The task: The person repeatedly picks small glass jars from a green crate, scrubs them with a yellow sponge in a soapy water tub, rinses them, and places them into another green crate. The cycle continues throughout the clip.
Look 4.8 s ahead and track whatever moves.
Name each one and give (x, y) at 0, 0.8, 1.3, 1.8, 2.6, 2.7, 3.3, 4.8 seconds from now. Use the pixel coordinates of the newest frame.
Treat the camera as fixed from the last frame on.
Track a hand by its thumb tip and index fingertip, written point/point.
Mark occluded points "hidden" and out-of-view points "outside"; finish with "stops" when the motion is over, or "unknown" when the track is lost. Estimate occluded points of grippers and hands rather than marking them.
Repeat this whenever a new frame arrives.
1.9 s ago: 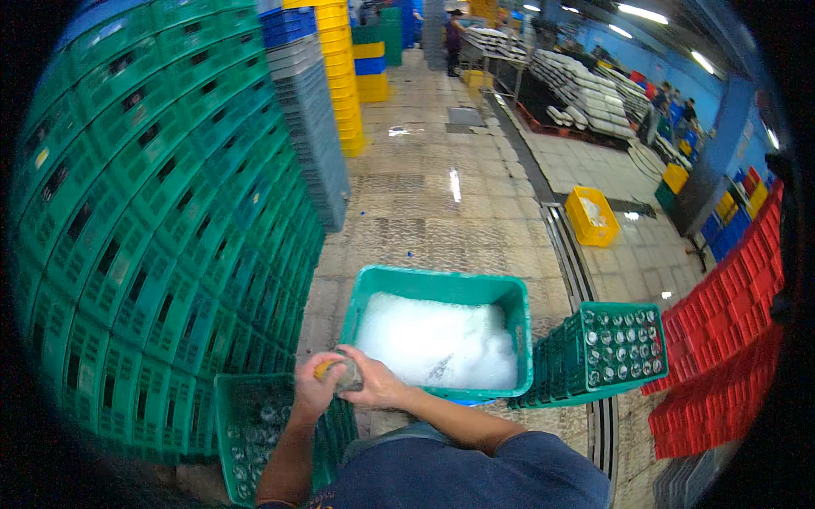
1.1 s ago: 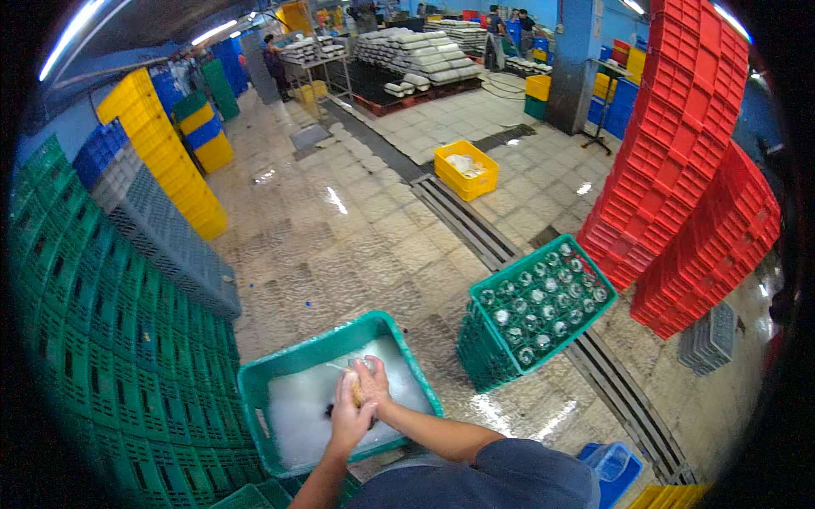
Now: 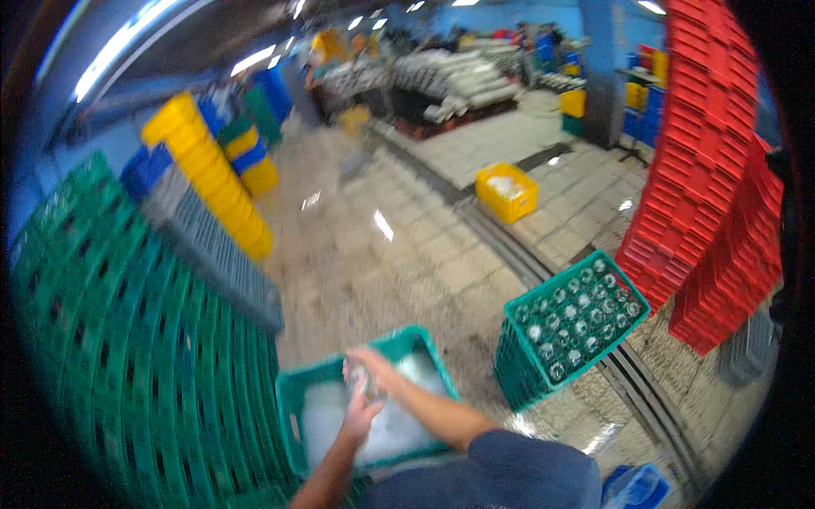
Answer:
yellow and green sponge: (360, 386) (342, 391) (361, 374) (363, 384) outside outside outside (368, 407)
small clear glass: (357, 378) (351, 405) (365, 371) (374, 402) outside outside hidden hidden
left hand: (383, 403)/(371, 373) (322, 370)/(328, 374) (355, 378)/(346, 362) (360, 390)/(360, 384) outside outside outside (366, 416)/(365, 410)
right hand: (355, 357)/(349, 359) (341, 403)/(338, 384) (373, 355)/(352, 362) (365, 379)/(357, 384) (303, 470)/(303, 461) (306, 471)/(306, 462) (348, 472)/(350, 468) (393, 393)/(381, 397)

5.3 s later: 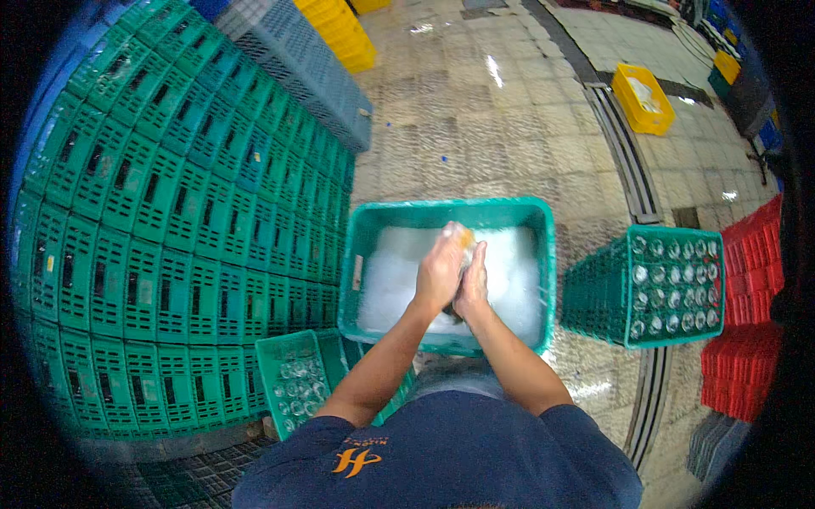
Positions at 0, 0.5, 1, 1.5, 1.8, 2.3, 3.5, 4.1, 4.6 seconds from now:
yellow and green sponge: (465, 238) (451, 245) (418, 260) (435, 267) (444, 270) (452, 263) (454, 276) (261, 382) (270, 349)
small clear glass: (463, 265) (450, 242) (430, 275) (439, 256) (444, 258) (465, 290) (458, 279) (270, 369) (273, 361)
left hand: (463, 255)/(461, 237) (427, 239)/(427, 221) (412, 234)/(406, 243) (459, 292)/(453, 252) (458, 291)/(457, 261) (449, 239)/(446, 256) (467, 286)/(458, 274) (271, 376)/(267, 374) (276, 360)/(269, 351)
right hand: (488, 245)/(457, 239) (444, 241)/(428, 238) (440, 253)/(432, 258) (435, 220)/(435, 219) (438, 224)/(440, 223) (450, 299)/(463, 284) (451, 259)/(438, 262) (390, 309)/(396, 298) (406, 305)/(415, 290)

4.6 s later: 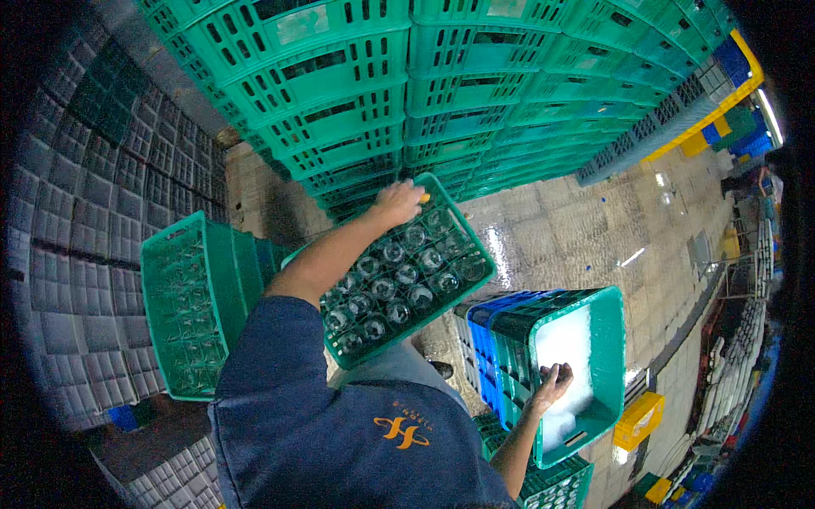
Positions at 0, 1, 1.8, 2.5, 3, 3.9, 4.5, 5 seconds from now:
yellow and green sponge: (424, 197) (545, 333) (553, 387) (618, 350) (617, 365) (615, 395) (562, 365) (592, 401)
small clear glass: hidden (539, 318) (575, 414) (580, 373) (554, 375) (596, 374) (555, 406) (584, 394)
left hand: (413, 211)/(419, 194) (547, 339)/(558, 329) (549, 392)/(551, 387) (616, 373)/(614, 344) (593, 379)/(592, 364) (583, 412)/(612, 393) (572, 362)/(568, 356) (593, 398)/(599, 392)
right hand: (557, 366)/(565, 364) (526, 335)/(574, 318) (596, 428)/(594, 424) (619, 379)/(607, 357) (581, 375)/(570, 367) (626, 378)/(623, 372) (564, 415)/(565, 406) (575, 403)/(582, 405)

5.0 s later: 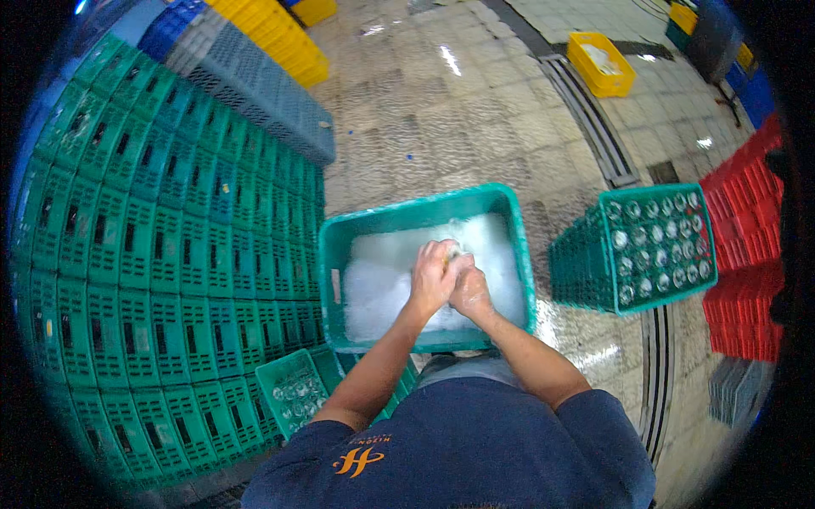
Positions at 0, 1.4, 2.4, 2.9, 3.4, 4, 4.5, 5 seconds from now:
yellow and green sponge: (452, 253) (419, 231) (314, 324) (260, 379) (291, 361) (271, 386) (351, 293) (448, 264)
small clear glass: (456, 251) (423, 268) (346, 309) (272, 374) (273, 370) hidden hidden hidden
small clear glass: hidden hidden hidden hidden hidden (271, 381) (446, 230) (498, 252)
left hand: (444, 255)/(442, 242) (412, 240)/(412, 221) (325, 335)/(316, 323) (268, 381)/(258, 381) (296, 370)/(295, 366) (276, 385)/(269, 380) (351, 296)/(356, 285) (456, 281)/(455, 267)
right hand: (439, 289)/(460, 264) (436, 221)/(408, 233) (367, 289)/(365, 280) (393, 312)/(402, 311) (386, 305)/(393, 306) (304, 372)/(294, 351) (454, 226)/(444, 215) (525, 228)/(506, 223)

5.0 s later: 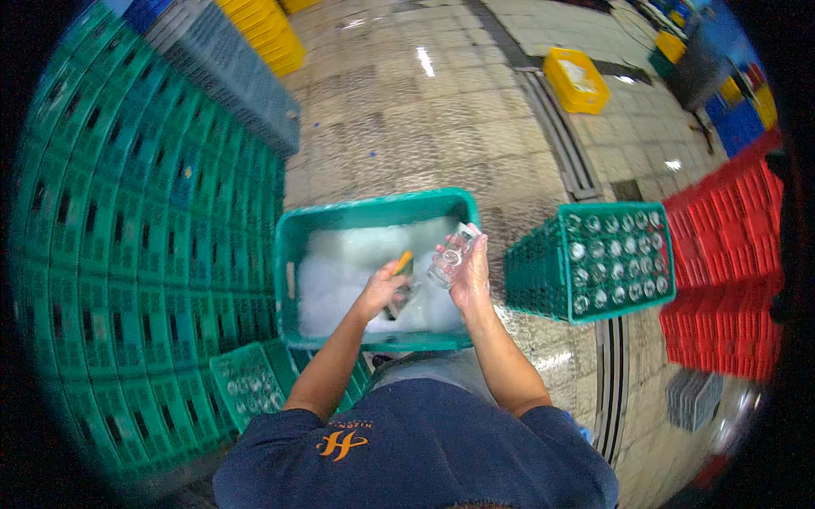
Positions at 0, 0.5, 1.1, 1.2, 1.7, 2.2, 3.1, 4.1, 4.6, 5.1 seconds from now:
yellow and green sponge: (402, 265) (360, 230) (352, 238) (373, 247) hidden hidden (385, 266) (396, 246) (374, 246) (297, 315)
small clear glass: (453, 256) (377, 254) (363, 269) (382, 247) (356, 276) (390, 250) (386, 263) (387, 255) (381, 267) (397, 257)
left hand: (410, 282)/(409, 268) (370, 247)/(362, 235) (349, 239)/(348, 237) (365, 246)/(362, 238) (347, 222)/(345, 226) (383, 257)/(392, 260) (384, 255)/(382, 251) (407, 286)/(404, 257) (377, 241)/(367, 248) (390, 249)/(390, 245)
right hand: (482, 235)/(463, 228) (388, 226)/(362, 232) (366, 242)/(363, 241) (375, 237)/(369, 238) (363, 242)/(347, 256) (371, 262)/(398, 231) (373, 277)/(381, 244) (397, 217)/(389, 217) (372, 288)/(389, 259) (389, 246)/(380, 237)

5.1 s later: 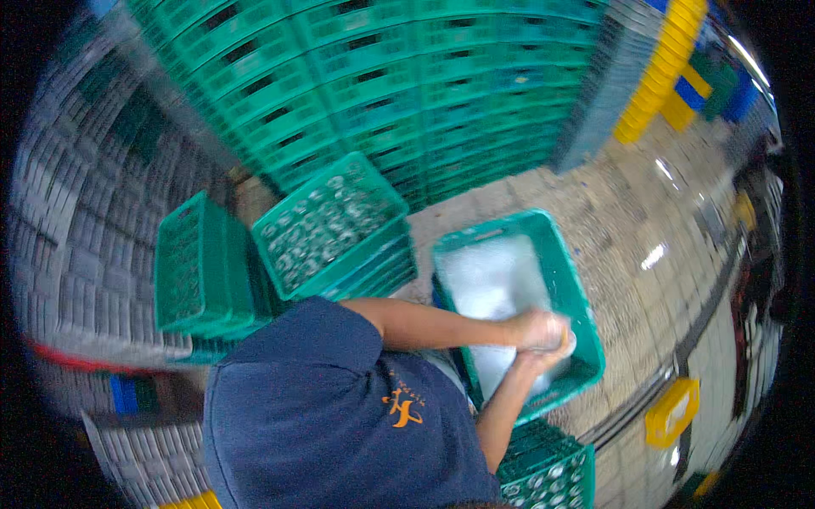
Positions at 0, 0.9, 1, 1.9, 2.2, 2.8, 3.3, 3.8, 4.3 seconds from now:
yellow and green sponge: (466, 255) (342, 177) (352, 170) (409, 198) (449, 218) (490, 345) (509, 330) (536, 307) (526, 311)
small clear glass: (554, 340) (356, 183) (361, 183) hidden hidden hidden hidden hidden hidden
small clear glass: hidden hidden hidden (377, 192) (452, 241) (556, 385) (541, 329) (525, 329) (527, 312)
left hand: (562, 333)/(565, 332) (353, 182)/(348, 174) (358, 184)/(355, 170) (379, 182)/(378, 183) (448, 227)/(457, 216) (493, 351)/(495, 350) (570, 300)/(565, 293) (555, 298)/(548, 293) (519, 323)/(526, 320)
right hand: (563, 331)/(562, 317) (471, 304)/(485, 302) (468, 302)/(480, 303) (437, 262)/(456, 249) (439, 248)/(483, 226) (577, 406)/(573, 385) (573, 325)/(554, 305) (538, 323)/(532, 304) (510, 325)/(529, 307)

